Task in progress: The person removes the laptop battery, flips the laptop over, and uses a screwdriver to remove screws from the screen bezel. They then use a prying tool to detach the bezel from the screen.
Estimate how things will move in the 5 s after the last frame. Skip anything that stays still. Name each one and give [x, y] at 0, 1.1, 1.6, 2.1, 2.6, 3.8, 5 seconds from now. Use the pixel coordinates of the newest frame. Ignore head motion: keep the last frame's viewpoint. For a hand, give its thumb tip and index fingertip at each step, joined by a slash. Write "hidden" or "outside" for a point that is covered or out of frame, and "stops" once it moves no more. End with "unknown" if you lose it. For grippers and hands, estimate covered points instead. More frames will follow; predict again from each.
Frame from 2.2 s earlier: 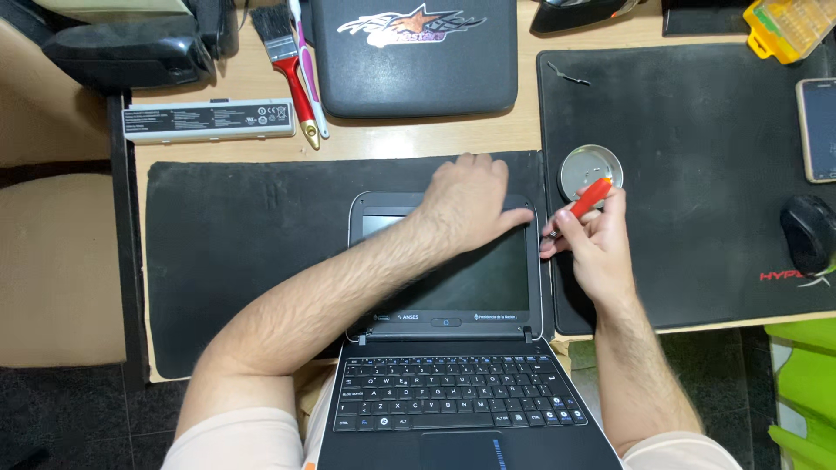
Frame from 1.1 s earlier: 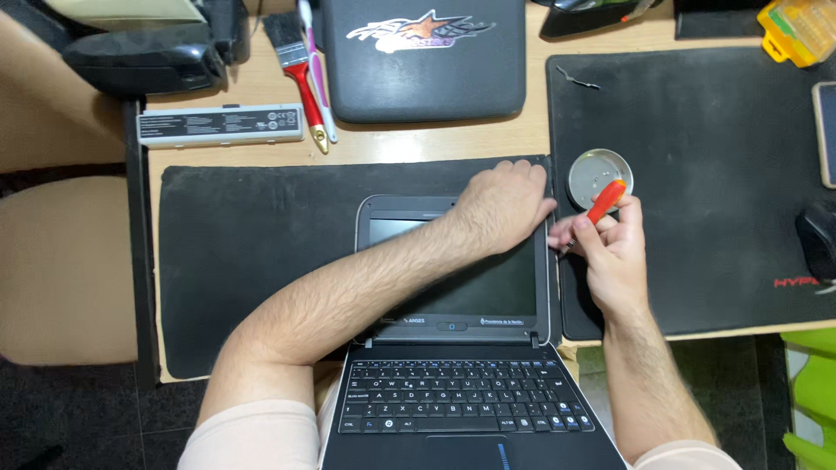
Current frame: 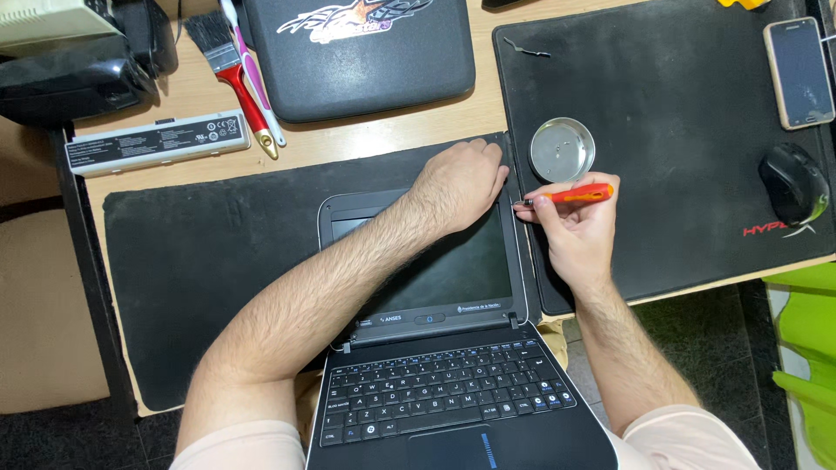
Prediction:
red-orange screwdriver: [573, 196] [576, 224] [568, 235] [566, 238] [578, 241] [573, 264] [589, 256]
left hand: [501, 168]/[488, 169] [530, 208]/[521, 199] [530, 209]/[520, 200] [531, 210]/[520, 202] [535, 228]/[522, 220] [521, 235]/[515, 230] [534, 233]/[524, 212]
right hand: [541, 197]/[575, 185] [544, 223]/[571, 213] [531, 235]/[563, 225] [527, 239]/[557, 230] [542, 243]/[571, 232] [532, 267]/[564, 257] [547, 263]/[575, 249]

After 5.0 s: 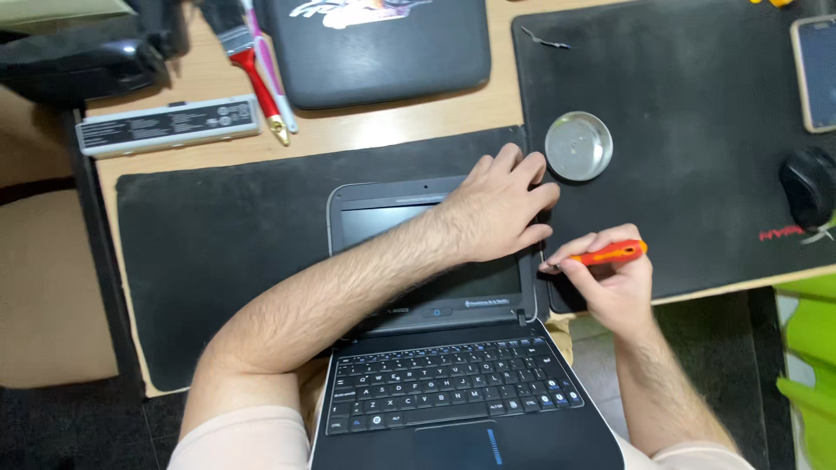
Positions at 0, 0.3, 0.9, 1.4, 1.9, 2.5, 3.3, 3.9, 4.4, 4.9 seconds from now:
red-orange screwdriver: [604, 255] [600, 254] [533, 216] [313, 165] [301, 165] [295, 177] [290, 179] [336, 128] [293, 211] [286, 232]
left hand: [548, 228]/[538, 207] [528, 216]/[513, 167] [479, 227]/[426, 182] [480, 237]/[440, 172] [486, 238]/[436, 173] [481, 233]/[442, 175] [482, 232]/[438, 171] [379, 187]/[352, 180] [299, 201]/[332, 165] [302, 203]/[320, 181]
right hand: [561, 260]/[590, 246] [560, 258]/[589, 245] [489, 236]/[518, 210] [309, 197]/[310, 163] [305, 200]/[305, 174] [302, 212]/[292, 180] [303, 207]/[302, 186] [330, 162]/[310, 113] [291, 234]/[262, 180] [304, 244]/[257, 212]

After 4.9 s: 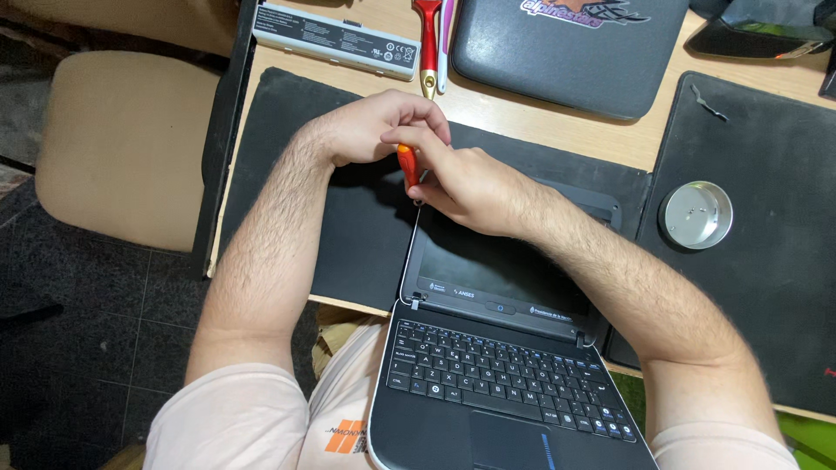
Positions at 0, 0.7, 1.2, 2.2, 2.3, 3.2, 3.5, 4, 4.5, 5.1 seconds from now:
red-orange screwdriver: [409, 170] [414, 168] [405, 190] [394, 215] [394, 216] [577, 158] [708, 165] [681, 232] [669, 266] [487, 230]
left hand: [422, 151]/[449, 138] [429, 144]/[442, 138] [429, 149]/[450, 143] [426, 150]/[452, 143] [424, 151]/[448, 147] [486, 167]/[484, 165] [506, 169]/[491, 162] [511, 177]/[502, 165] [508, 169]/[506, 170] [500, 166]/[511, 169]
right hand: [419, 188]/[394, 140] [415, 184]/[400, 145] [413, 208]/[391, 171] [399, 232]/[378, 194] [399, 238]/[377, 198] [551, 188]/[585, 108] [686, 186]/[726, 133] [666, 233]/[660, 234] [644, 262]/[647, 265] [479, 235]/[509, 201]

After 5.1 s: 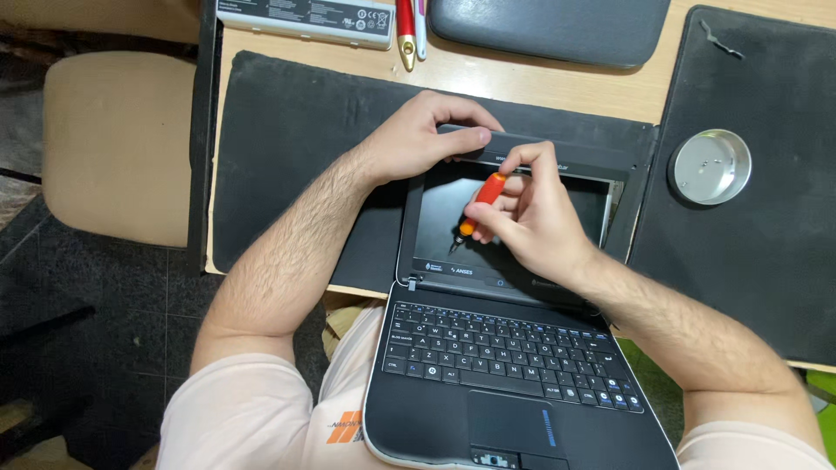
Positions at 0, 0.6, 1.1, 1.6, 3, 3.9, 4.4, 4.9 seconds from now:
red-orange screwdriver: [481, 204] [456, 208] [465, 214] [469, 221] [525, 220] [661, 224] [641, 220] [641, 219]
left hand: [488, 134]/[501, 136] [494, 137]/[504, 138] [491, 144]/[502, 136] [488, 148]/[502, 137] [489, 150]/[502, 140] [480, 155]/[495, 141] [413, 191]/[421, 161] [406, 247]/[428, 217]
right hand: [472, 209]/[502, 171] [440, 226]/[472, 184] [456, 234]/[474, 195] [459, 242]/[484, 205] [512, 238]/[537, 203] [633, 230]/[706, 210] [641, 238]/[653, 211] [590, 305]/[609, 283]

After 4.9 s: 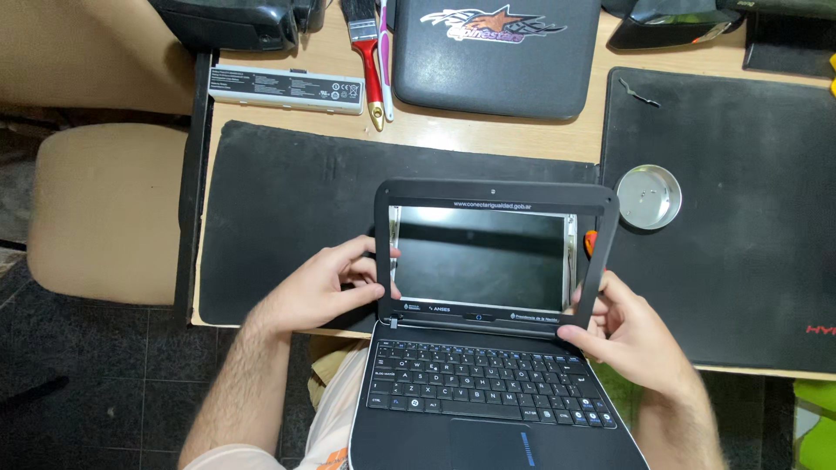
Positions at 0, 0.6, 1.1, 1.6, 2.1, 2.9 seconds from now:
black laptop screen bezel: [489, 257] [485, 257] [493, 266] [495, 248] [495, 218] [432, 214]
left hand: [384, 289]/[403, 260] [381, 305]/[379, 267] [384, 316]/[381, 277] [383, 305]/[385, 249] [385, 287]/[379, 257] [339, 274]/[335, 275]
right hand: [562, 331]/[576, 309] [568, 344]/[567, 286] [561, 330]/[565, 318] [569, 330]/[575, 276] [571, 294]/[579, 254] [541, 271]/[541, 223]

